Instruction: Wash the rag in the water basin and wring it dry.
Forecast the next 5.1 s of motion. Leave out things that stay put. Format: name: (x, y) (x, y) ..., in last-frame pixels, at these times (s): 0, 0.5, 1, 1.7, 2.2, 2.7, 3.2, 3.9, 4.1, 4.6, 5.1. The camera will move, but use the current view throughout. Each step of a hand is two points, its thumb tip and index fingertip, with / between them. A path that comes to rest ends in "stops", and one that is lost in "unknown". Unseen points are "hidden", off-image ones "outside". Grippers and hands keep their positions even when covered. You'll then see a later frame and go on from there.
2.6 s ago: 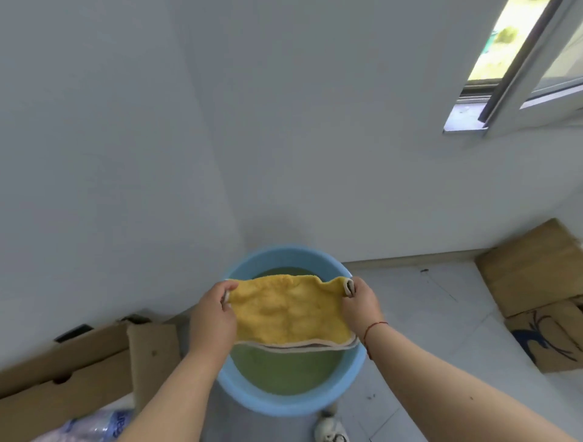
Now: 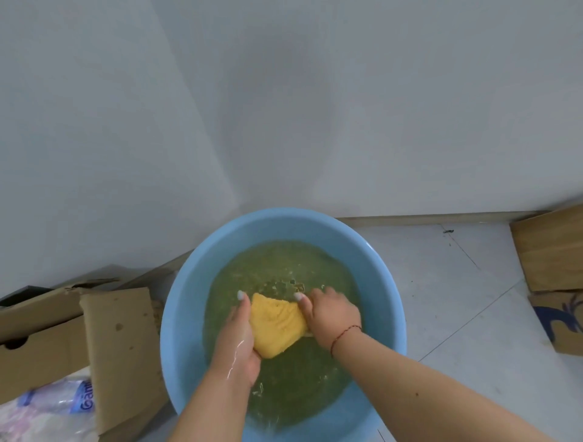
yellow rag with white trim: (276, 325) (252, 341) (281, 330) (294, 280) (298, 306) (290, 315) (289, 318) (288, 318) (290, 318) (298, 329) (304, 314)
left hand: (243, 290)/(260, 298) (266, 297)/(257, 289) (253, 286)/(258, 310) (293, 311)/(289, 287) (259, 268)/(278, 282) (294, 268)/(285, 262) (291, 265)/(293, 290) (311, 249)/(286, 279) (292, 281)/(288, 291) (285, 305)/(291, 308) (301, 281)/(294, 285)
right hand: (296, 289)/(309, 300) (247, 366)/(238, 349) (298, 281)/(308, 300) (295, 290)/(292, 262) (275, 328)/(287, 331) (281, 360)/(293, 356) (280, 343)/(291, 326) (267, 374)/(280, 352) (281, 331)/(279, 322) (299, 338)/(300, 325) (311, 315)/(312, 314)

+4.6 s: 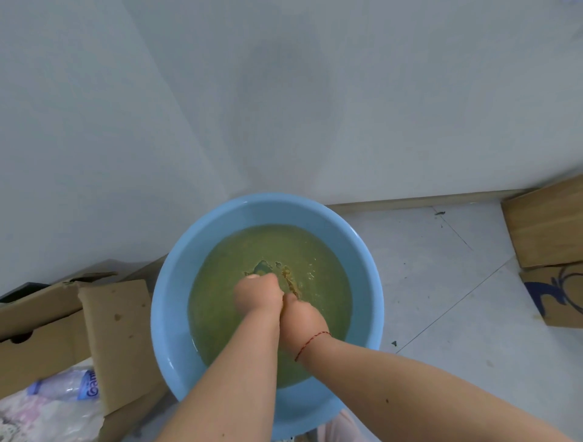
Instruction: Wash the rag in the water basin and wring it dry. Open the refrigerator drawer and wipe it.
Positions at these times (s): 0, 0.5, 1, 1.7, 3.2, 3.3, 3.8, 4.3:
yellow rag with white trim: (282, 307) (282, 290) (290, 270) (327, 323) hidden hidden hidden hidden
left hand: (269, 285)/(275, 288) (279, 260)/(273, 264) (286, 282)/(278, 252) (349, 298)/(334, 300) unknown
right hand: (283, 316)/(285, 304) (288, 290)/(290, 290) (333, 214)/(321, 235) (385, 230)/(368, 286) unknown

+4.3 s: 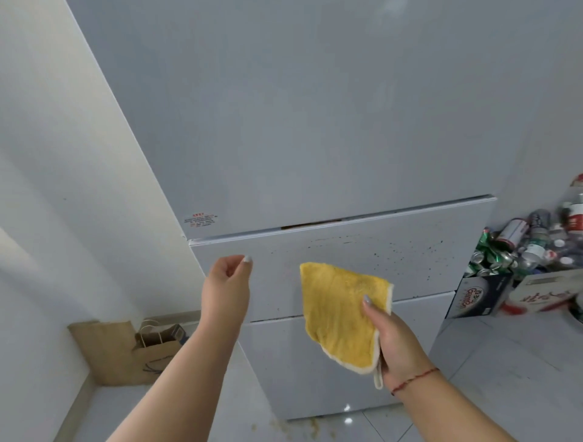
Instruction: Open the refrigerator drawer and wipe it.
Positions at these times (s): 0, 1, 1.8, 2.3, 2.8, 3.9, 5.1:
yellow rag with white trim: (344, 315) (396, 296) (466, 191) (370, 232) (245, 269) (264, 316) hidden
white refrigerator drawer door: (346, 260) (335, 269) (357, 294) (362, 295) (348, 284) (348, 284) (338, 287)
left hand: (244, 256)/(247, 257) (196, 234)/(207, 247) (182, 266)/(203, 289) (172, 270)/(196, 281) (141, 261)/(181, 258) (170, 300)/(187, 313) (285, 291)/(251, 278)
right hand: (361, 297)/(341, 297) (414, 274)/(398, 272) (451, 208)/(451, 205) (342, 247)/(342, 250) (218, 278)/(220, 294) (290, 276)/(269, 290) unknown

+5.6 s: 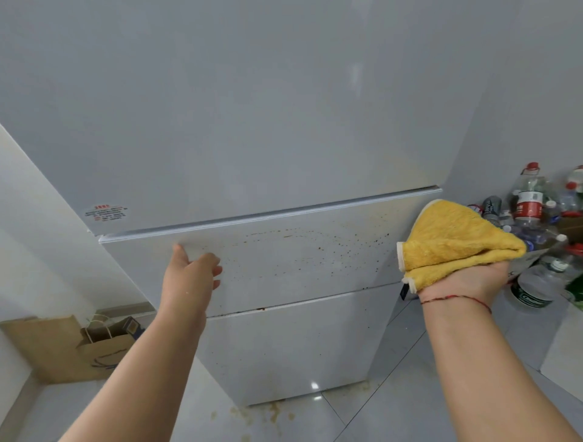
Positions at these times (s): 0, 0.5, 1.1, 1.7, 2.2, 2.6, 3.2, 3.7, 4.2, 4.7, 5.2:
yellow rag with white trim: hidden (386, 220) (231, 236) (155, 272) (247, 256) (142, 264) (222, 306) (291, 258) (277, 271) (350, 233) (318, 282)
left hand: (212, 255)/(176, 243) (203, 268)/(176, 243) (104, 271)/(100, 258) (87, 269)/(132, 268) (116, 289)/(155, 292) (89, 293)/(132, 296) (136, 305)/(179, 318) (193, 288)/(204, 271) (233, 292)/(237, 252) (233, 286)/(237, 248) (262, 279)/(267, 243)

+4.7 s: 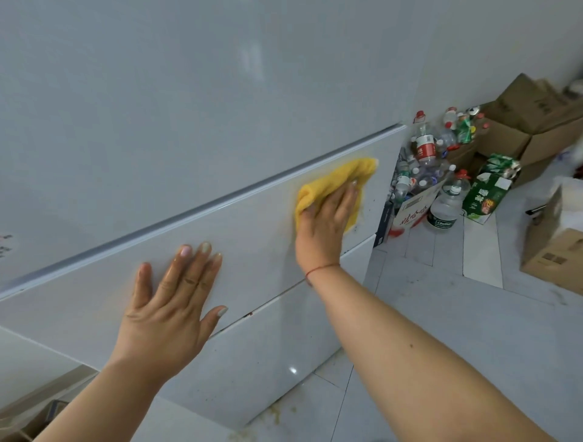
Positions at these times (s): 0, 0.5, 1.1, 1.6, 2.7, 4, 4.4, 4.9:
yellow rag with white trim: (334, 193) (305, 260) (363, 185) (367, 205) (171, 342) (155, 344) (259, 301) (280, 368)
left hand: (218, 299)/(209, 249) (255, 277)/(249, 230) (272, 259)/(263, 212) (272, 259)/(266, 212) (102, 402)/(125, 377) (60, 426)/(68, 408) outside/(125, 425) (118, 439)/(126, 415)
right hand: (311, 198)/(347, 181) (299, 258)/(309, 251) (343, 187)/(369, 174) (365, 195)/(379, 197) (141, 320)/(124, 329) (160, 355)/(142, 357) (272, 305)/(269, 307) (269, 346)/(269, 341)

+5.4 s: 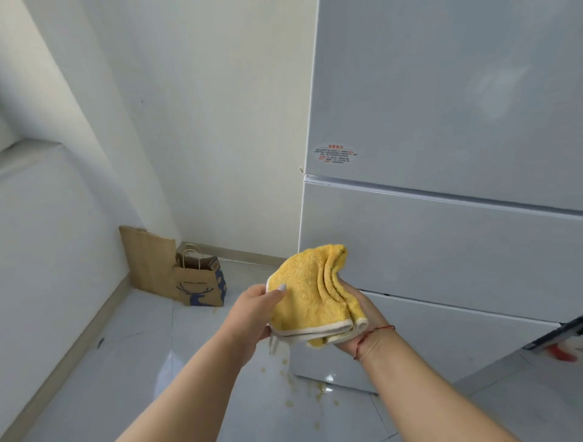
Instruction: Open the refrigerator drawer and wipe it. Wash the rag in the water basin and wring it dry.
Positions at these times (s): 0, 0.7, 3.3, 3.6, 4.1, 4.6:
yellow rag with white trim: (314, 296) (84, 393) outside outside outside outside
left hand: (285, 286)/(282, 292) outside/(14, 408) outside outside outside outside
right hand: (327, 271)/(299, 284) (134, 301)/(74, 367) outside outside unknown

